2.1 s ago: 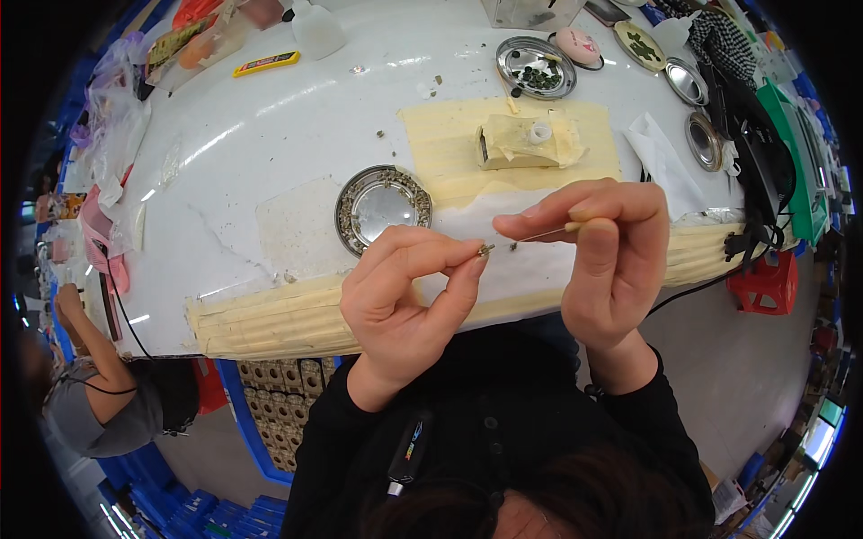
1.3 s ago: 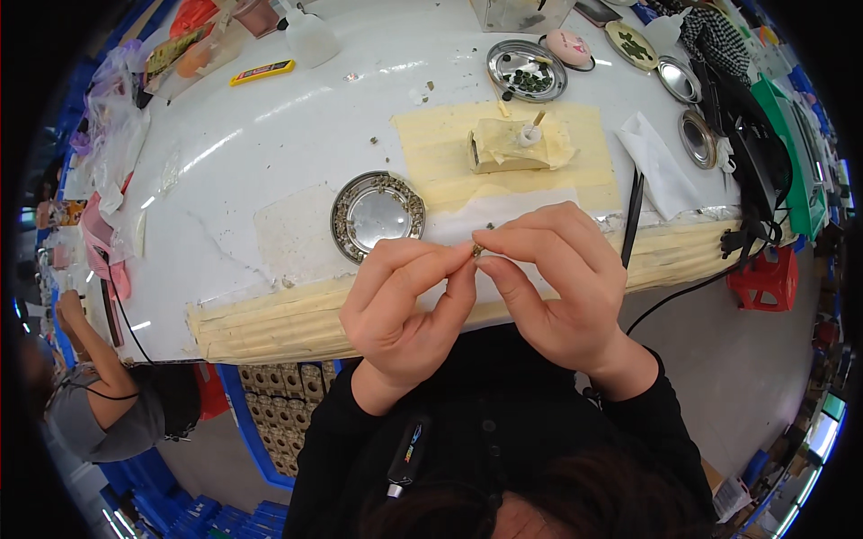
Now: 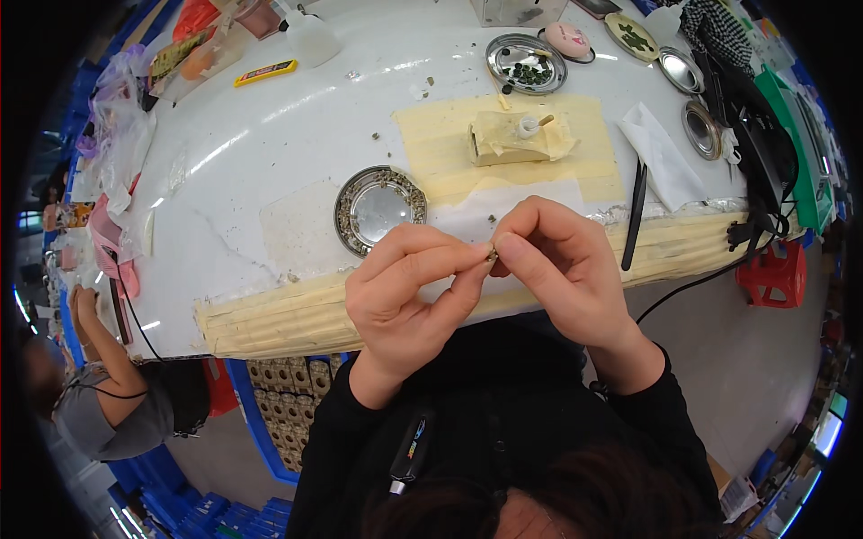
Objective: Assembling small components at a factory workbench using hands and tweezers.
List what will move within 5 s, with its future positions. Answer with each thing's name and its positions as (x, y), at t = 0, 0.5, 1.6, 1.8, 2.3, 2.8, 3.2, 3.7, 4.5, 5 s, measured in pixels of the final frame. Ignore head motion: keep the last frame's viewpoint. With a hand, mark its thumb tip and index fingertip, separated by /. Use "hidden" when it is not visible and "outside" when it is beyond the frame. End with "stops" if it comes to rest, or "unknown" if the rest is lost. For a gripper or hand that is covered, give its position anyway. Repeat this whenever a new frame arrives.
small brass jewelry component: (492, 255) (495, 256) (489, 242) (495, 252) (493, 255) (489, 244) (488, 246) (488, 245) (478, 242) (492, 245)
left hand: (478, 263)/(479, 245) (479, 263)/(480, 246) (470, 251)/(475, 236) (480, 260)/(480, 243) (475, 262)/(478, 246) (475, 256)/(478, 238) (473, 256)/(477, 239) (472, 254)/(474, 239) (469, 248)/(466, 232) (474, 255)/(479, 240)
right hand: (491, 265)/(499, 255) (493, 254)/(501, 258) (499, 241)/(508, 239) (494, 254)/(504, 249) (496, 254)/(505, 250) (494, 250)/(506, 244) (495, 246)/(505, 244) (490, 248)/(503, 245) (502, 257)/(493, 233) (495, 248)/(503, 237)

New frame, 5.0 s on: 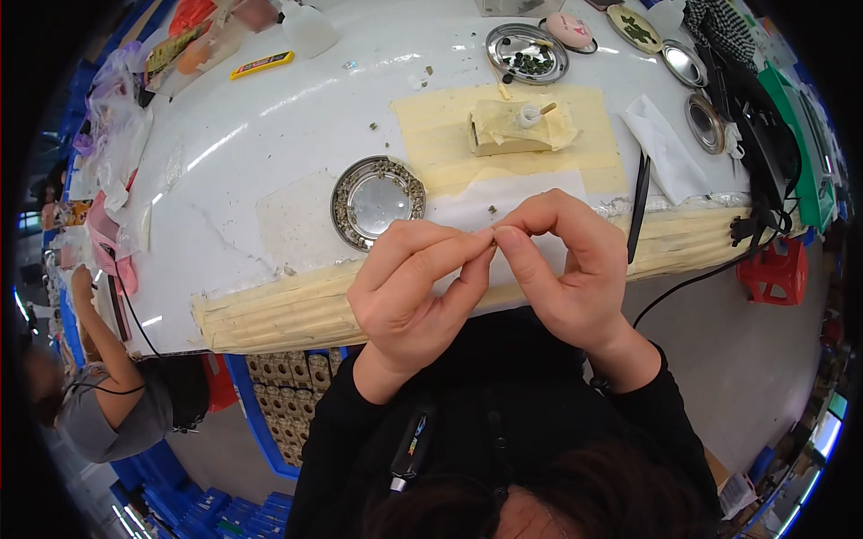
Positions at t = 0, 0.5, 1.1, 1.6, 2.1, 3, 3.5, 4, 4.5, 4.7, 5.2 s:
small brass jewelry component: (494, 236) (493, 246) (488, 234) (489, 236) (492, 243) (497, 235) (495, 234) (498, 236) (490, 229) (499, 239) (504, 252)
right hand: (497, 239)/(505, 228) (502, 233)/(491, 241) (494, 239)/(503, 230) (494, 238)/(506, 234) (500, 236)/(498, 243) (501, 235)/(513, 233) (501, 237)/(509, 229) (505, 231)/(502, 236) (501, 235)/(511, 225) (501, 240)/(507, 233) (510, 243)/(503, 242)

